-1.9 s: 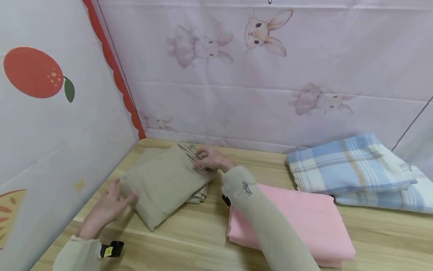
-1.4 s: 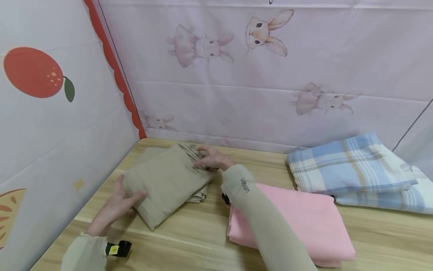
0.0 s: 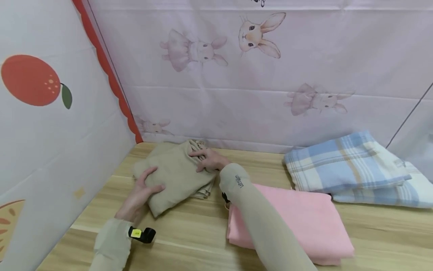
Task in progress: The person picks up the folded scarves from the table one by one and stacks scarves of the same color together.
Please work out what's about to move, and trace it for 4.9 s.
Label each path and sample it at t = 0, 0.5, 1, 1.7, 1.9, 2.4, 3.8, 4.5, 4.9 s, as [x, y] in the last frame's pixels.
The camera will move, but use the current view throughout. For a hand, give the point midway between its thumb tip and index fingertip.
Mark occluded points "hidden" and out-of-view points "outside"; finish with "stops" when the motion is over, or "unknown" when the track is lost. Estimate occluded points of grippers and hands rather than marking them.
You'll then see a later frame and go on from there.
folded khaki fringed scarf: [174, 175] [175, 175] [177, 172] [171, 177] [170, 181] [169, 190] [162, 204] [161, 228] [161, 231]
left hand: [158, 176] [158, 177] [157, 174] [149, 177] [147, 180] [144, 184] [139, 192] [134, 219] [136, 219]
right hand: [190, 162] [192, 162] [194, 158] [189, 166] [188, 169] [188, 178] [185, 202] [185, 229] [192, 236]

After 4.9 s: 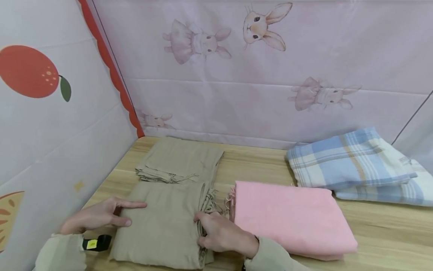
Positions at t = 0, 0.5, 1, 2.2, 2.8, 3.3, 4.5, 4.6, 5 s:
folded khaki fringed scarf: [162, 224] [162, 218] [163, 215] [168, 224] stops
folded khaki fringed scarf: [181, 161] [181, 161] [181, 161] [181, 161] [181, 161] [181, 161] [183, 157] [183, 156] [184, 151]
left hand: [137, 212] [139, 205] [140, 206] [152, 155] [155, 151] [156, 152] [162, 149] [163, 147] [161, 138]
right hand: [193, 230] [194, 223] [194, 220] [206, 151] [208, 150] [205, 155] [197, 162] [197, 160] [203, 149]

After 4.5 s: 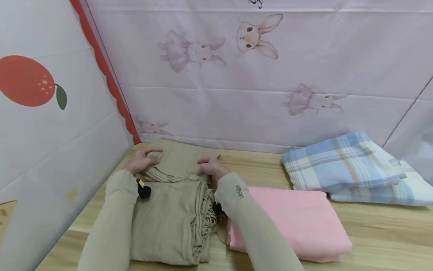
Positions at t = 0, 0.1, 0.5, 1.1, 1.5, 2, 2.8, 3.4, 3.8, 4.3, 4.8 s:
folded khaki fringed scarf: [166, 223] [166, 223] [166, 223] [166, 223] [166, 223] [166, 223] [166, 223] [170, 258] [169, 239] [144, 231] [144, 231]
folded khaki fringed scarf: [179, 161] [180, 160] [180, 155] [177, 155] [173, 160] [168, 176] [164, 212] [167, 214] [168, 198] stops
left hand: [159, 155] [160, 153] [158, 143] [152, 144] [147, 150] [138, 166] [131, 205] [137, 220] [139, 203] [150, 189] [233, 217]
right hand: [194, 167] [194, 165] [200, 154] [199, 150] [197, 156] [193, 172] [192, 208] [198, 214] [196, 199] [226, 192] [311, 200]

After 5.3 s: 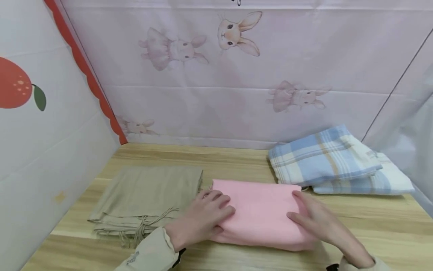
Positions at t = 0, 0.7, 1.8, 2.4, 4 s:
folded blue plaid scarf: [323, 157] [323, 157] [323, 158] [327, 159] [336, 150]
left hand: [225, 221] [258, 171] [280, 154] [286, 157] [303, 142]
right hand: [286, 201] [321, 155] [342, 139] [343, 144] [368, 147]

